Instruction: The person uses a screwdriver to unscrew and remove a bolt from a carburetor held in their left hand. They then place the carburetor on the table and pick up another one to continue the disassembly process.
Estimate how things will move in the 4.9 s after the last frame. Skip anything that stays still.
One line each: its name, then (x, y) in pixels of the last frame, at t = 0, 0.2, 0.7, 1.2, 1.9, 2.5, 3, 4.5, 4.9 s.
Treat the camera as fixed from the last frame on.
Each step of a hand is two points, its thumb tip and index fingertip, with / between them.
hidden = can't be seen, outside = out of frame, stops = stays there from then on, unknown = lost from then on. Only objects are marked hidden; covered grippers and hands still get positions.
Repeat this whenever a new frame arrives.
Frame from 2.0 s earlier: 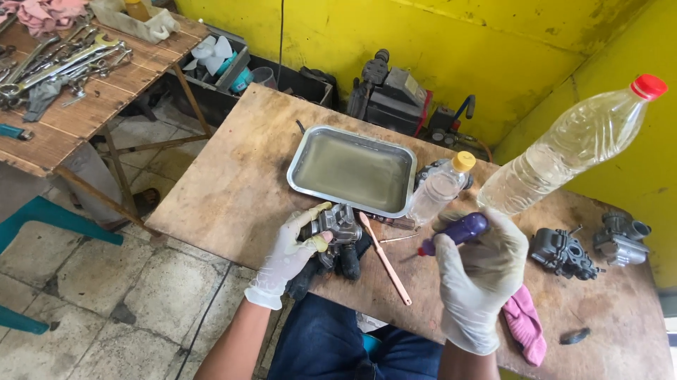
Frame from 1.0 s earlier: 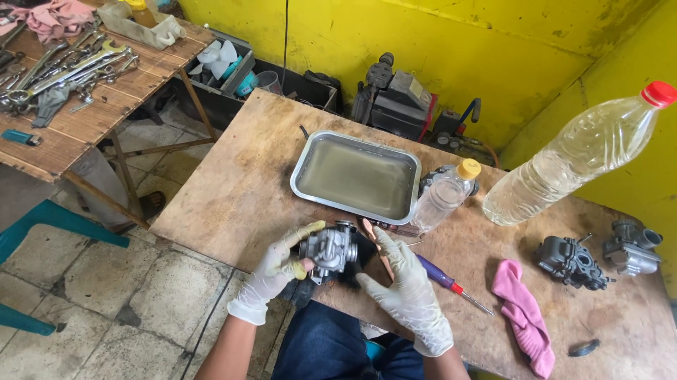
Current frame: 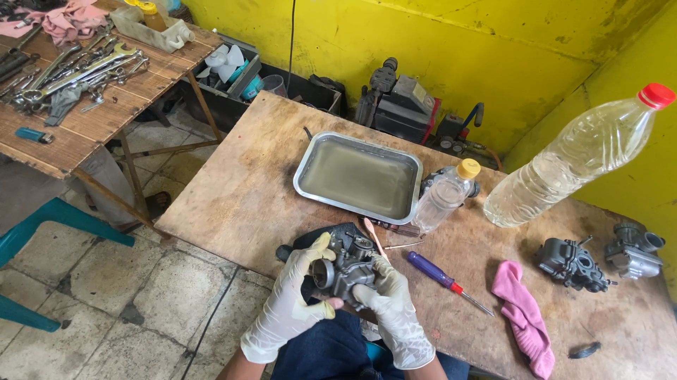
large grey metal carburetor: (347, 270) (364, 272) (498, 310) outside (666, 322) stops
left hand: (343, 303)/(328, 242) (350, 307)/(306, 226) (346, 272)/(348, 248) (357, 273)/(359, 255) stops
right hand: (352, 288)/(353, 264) (386, 289)/(370, 253) (505, 352)/(528, 299) (644, 348)/outside (651, 350)/outside (650, 344)/outside (626, 318)/(651, 294) (474, 223)/(488, 198) (461, 190)/(464, 197)

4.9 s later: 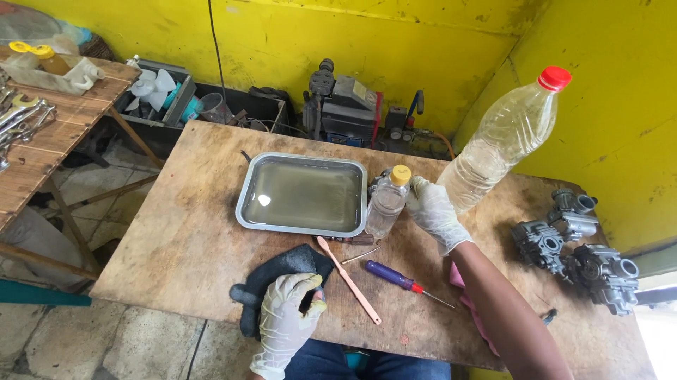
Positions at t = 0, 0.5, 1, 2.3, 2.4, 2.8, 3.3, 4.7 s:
purple and red screwdriver: (410, 285) (410, 285) (410, 285) (410, 285) (410, 285) (410, 285) (410, 285) (432, 325)
small silver carburetor: (394, 186) (393, 178) (403, 126) (318, 284) (316, 289) stops
left hand: (319, 293)/(319, 279) (319, 294)/(320, 278) (319, 294)/(321, 278) (268, 293)/(258, 264) (266, 295)/(257, 264) (269, 292)/(262, 263) (276, 290)/(270, 264) (294, 288)/(291, 260)
right hand: (406, 188)/(410, 194) (394, 183)/(402, 175) (426, 124)/(425, 122) (353, 275)/(338, 266) (367, 280)/(332, 270) (330, 272)/(313, 270) (397, 255)/(390, 240) (445, 357)/(443, 316)

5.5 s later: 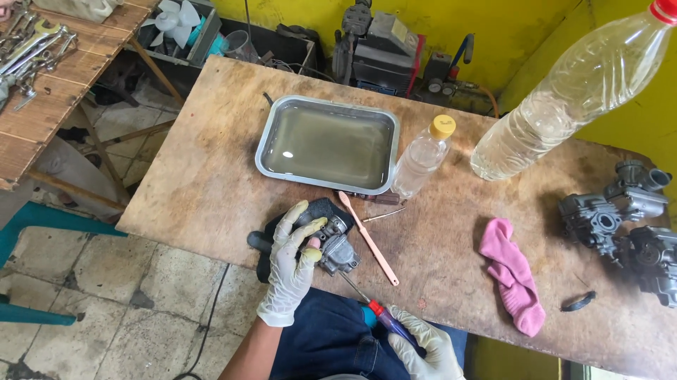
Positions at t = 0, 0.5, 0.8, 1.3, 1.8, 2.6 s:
purple and red screwdriver: (381, 312) (373, 310) (370, 306) (368, 306) (367, 309) (372, 311)
right hand: (392, 339)/(390, 310) (382, 332)/(378, 307) (377, 329)/(371, 306) (385, 322)/(366, 303) (386, 316)/(366, 322) (389, 323)/(375, 314)

